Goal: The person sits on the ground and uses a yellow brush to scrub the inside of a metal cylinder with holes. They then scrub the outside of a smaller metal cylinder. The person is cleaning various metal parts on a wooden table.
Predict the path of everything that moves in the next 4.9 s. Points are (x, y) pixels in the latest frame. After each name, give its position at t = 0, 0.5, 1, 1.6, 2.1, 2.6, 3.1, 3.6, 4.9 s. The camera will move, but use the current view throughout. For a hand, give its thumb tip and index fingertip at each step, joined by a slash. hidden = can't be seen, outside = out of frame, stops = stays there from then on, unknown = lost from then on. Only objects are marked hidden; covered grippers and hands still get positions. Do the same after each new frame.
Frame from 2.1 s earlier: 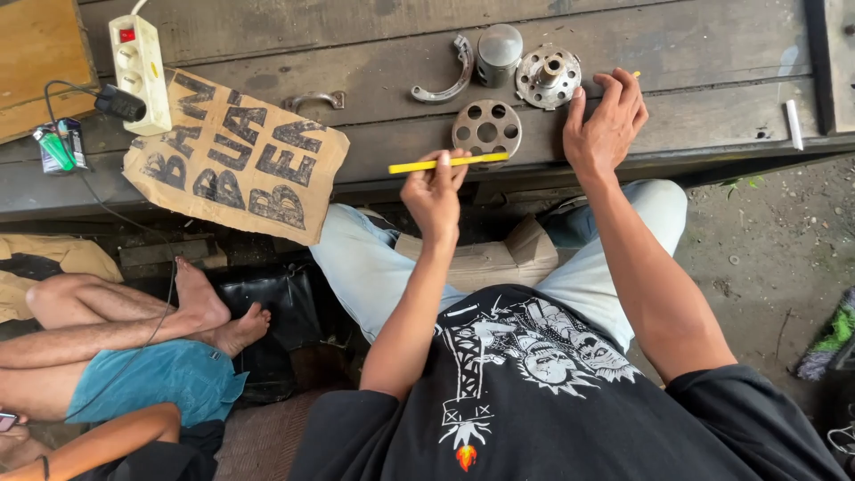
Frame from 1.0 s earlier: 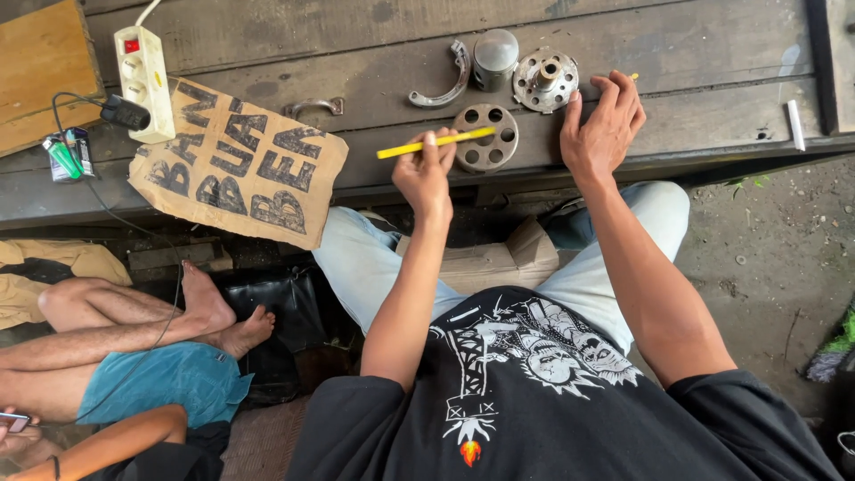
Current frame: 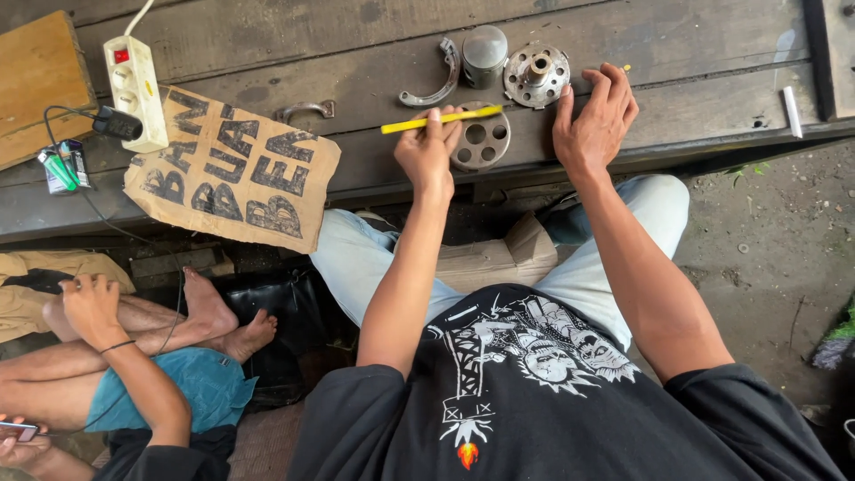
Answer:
yellow stick-shaped brush: (441, 119) (445, 141) (418, 156) (417, 164) (397, 151) (425, 135) (454, 128) (421, 128) (440, 129)
left hand: (436, 112)/(442, 110) (444, 135)/(448, 132) (411, 149)/(418, 146) (412, 157)/(420, 156) (391, 147)/(393, 142) (419, 128)/(425, 127) (450, 122)/(456, 120) (412, 121)/(415, 118) (434, 122)/(437, 121)

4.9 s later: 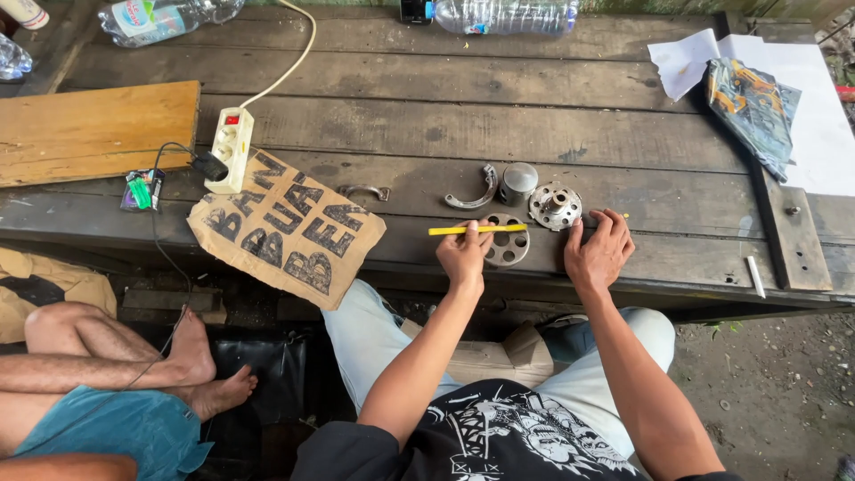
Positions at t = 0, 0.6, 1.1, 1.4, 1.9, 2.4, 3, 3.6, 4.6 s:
yellow stick-shaped brush: (477, 228) (466, 226) (485, 229) (477, 226) (483, 230) (489, 235) (483, 227) (480, 232) (465, 246)
left hand: (474, 222)/(476, 221) (462, 220)/(463, 220) (479, 223)/(479, 222) (474, 219)/(473, 218) (476, 224)/(475, 225) (484, 223)/(485, 225) (478, 219)/(476, 221) (479, 223)/(480, 224) (466, 242)/(468, 242)

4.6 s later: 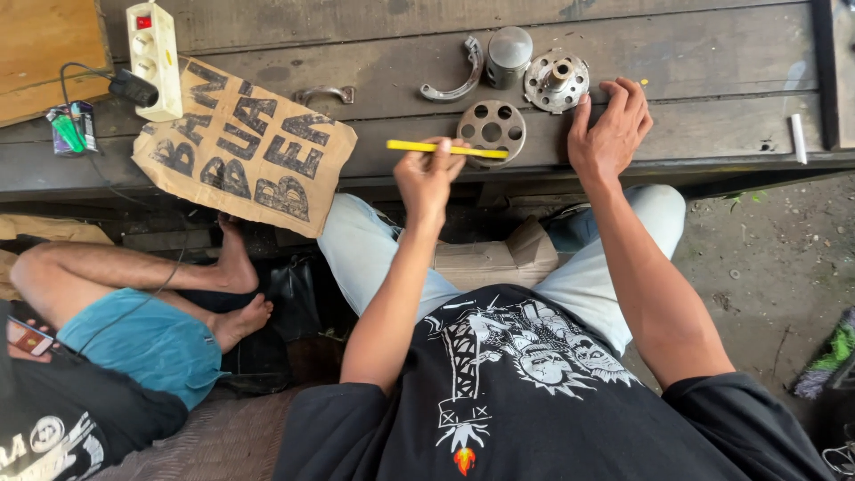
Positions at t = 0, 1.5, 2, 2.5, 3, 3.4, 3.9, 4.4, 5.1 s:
yellow stick-shaped brush: (448, 148) (434, 159) (449, 154) (435, 147) (475, 146) (424, 128) (440, 130) (421, 120) (431, 109)
left hand: (448, 143)/(451, 142) (432, 152)/(438, 151) (450, 150)/(455, 147) (434, 141)/(438, 139) (474, 140)/(480, 138) (421, 123)/(425, 120) (442, 123)/(448, 123) (418, 114)/(421, 111) (431, 101)/(435, 99)

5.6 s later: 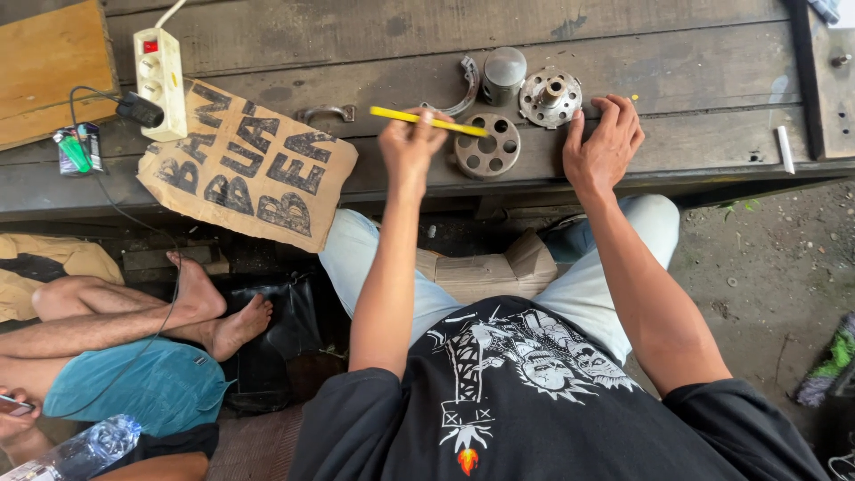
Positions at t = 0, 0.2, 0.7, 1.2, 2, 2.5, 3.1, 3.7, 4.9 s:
left hand: (425, 112)/(430, 111) (425, 112)/(429, 110) (424, 114)/(428, 110) (414, 111)/(418, 108) (441, 118)/(443, 117) (431, 116)/(431, 112) (432, 111)/(431, 108) (440, 122)/(440, 118) (446, 122)/(448, 120)

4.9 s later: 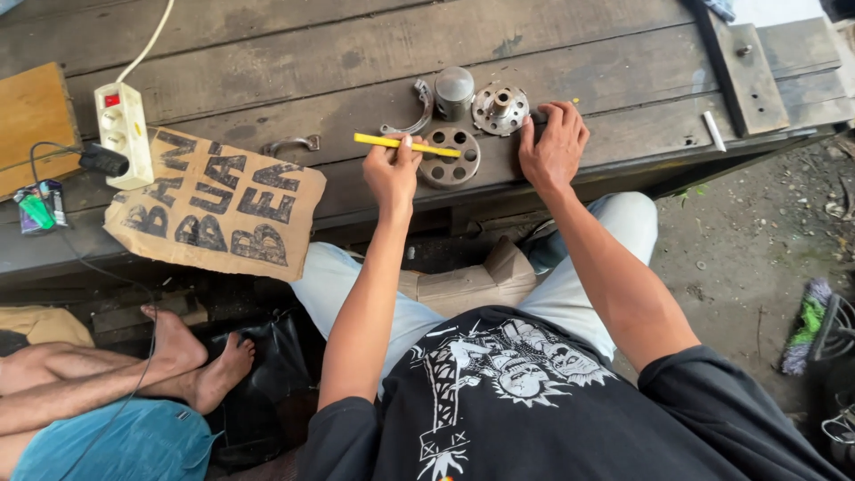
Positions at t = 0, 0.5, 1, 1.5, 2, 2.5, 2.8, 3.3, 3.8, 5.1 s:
yellow stick-shaped brush: (407, 144) (405, 145) (397, 132) (405, 140) (391, 131) (372, 129) (396, 134) (401, 141) (391, 134) (401, 130)
left hand: (408, 138)/(410, 136) (404, 135)/(407, 135) (397, 123)/(400, 123) (405, 131)/(408, 133) (391, 124)/(395, 124) (371, 121)/(374, 119) (399, 127)/(401, 128) (399, 132)/(402, 133) (388, 127)/(391, 127) (398, 123)/(400, 122)

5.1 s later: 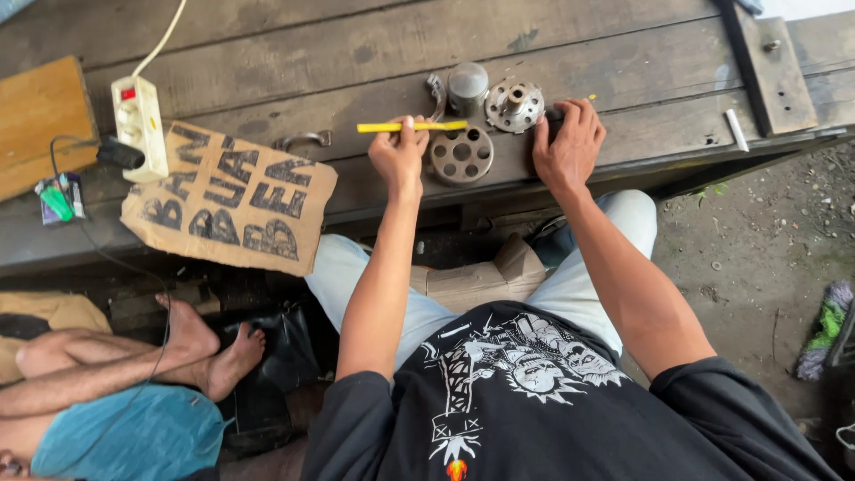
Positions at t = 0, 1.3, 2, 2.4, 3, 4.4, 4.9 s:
yellow stick-shaped brush: (412, 127) (427, 143) (443, 149) (433, 157) (407, 173) (420, 179) (422, 183)
left hand: (408, 120)/(410, 118) (425, 135)/(429, 132) (441, 142)/(443, 139) (429, 151)/(431, 149) (403, 165)/(405, 165) (417, 171)/(420, 167) (420, 175)/(423, 172)

